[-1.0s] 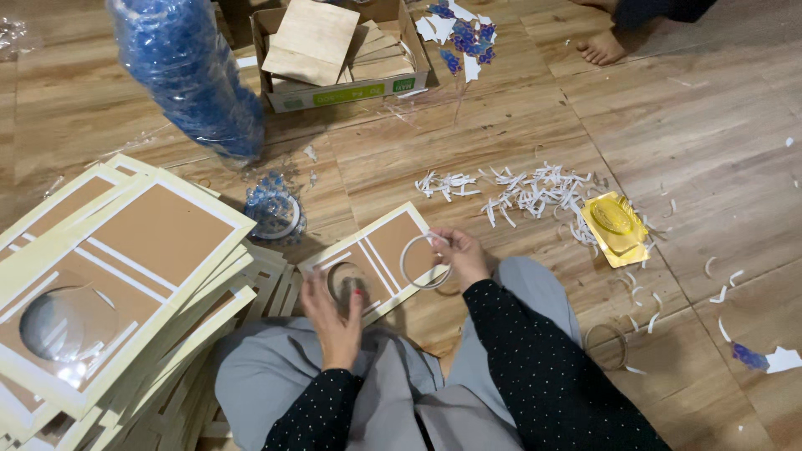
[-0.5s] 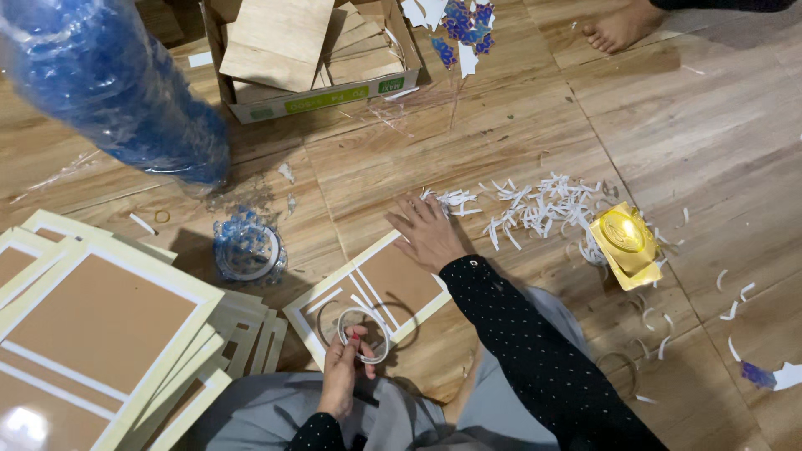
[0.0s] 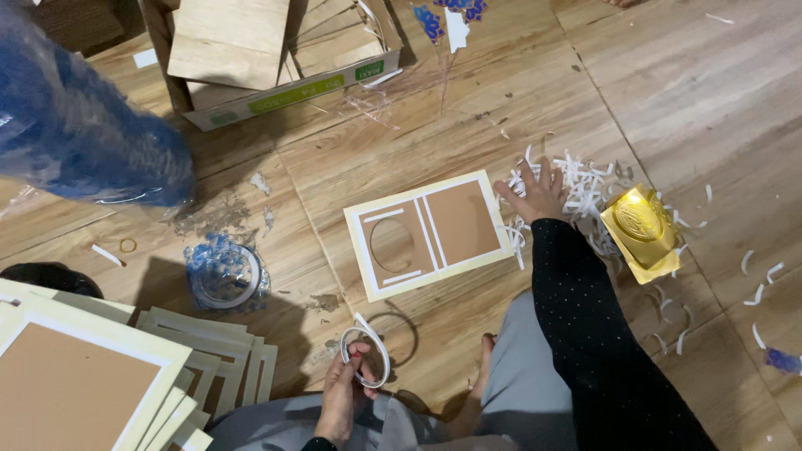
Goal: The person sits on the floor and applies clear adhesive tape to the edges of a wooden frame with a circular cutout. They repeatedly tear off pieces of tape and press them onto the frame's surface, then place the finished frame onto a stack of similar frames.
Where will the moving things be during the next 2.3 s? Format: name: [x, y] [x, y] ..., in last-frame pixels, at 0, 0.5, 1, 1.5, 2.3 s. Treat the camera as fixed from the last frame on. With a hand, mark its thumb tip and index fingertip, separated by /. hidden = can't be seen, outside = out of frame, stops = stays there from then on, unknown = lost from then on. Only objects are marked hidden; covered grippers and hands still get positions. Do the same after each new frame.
cream and brown frame with circular cutout: [429, 234] [429, 234] [401, 260] [378, 328] [378, 328]
thin white tape ring: [365, 355] [372, 364] [350, 384] [359, 394] [416, 427]
pile of white paper strips: [571, 194] [600, 269] [621, 306] stops
left hand: [357, 356]/[367, 349] [353, 362]/[367, 358] [319, 385]/[344, 376] [330, 393]/[351, 385] [389, 417]/[405, 410]
right hand: [496, 185]/[521, 160] [579, 304]/[589, 280] [419, 325]/[417, 282] [498, 271]/[491, 258] [428, 419]/[415, 400]

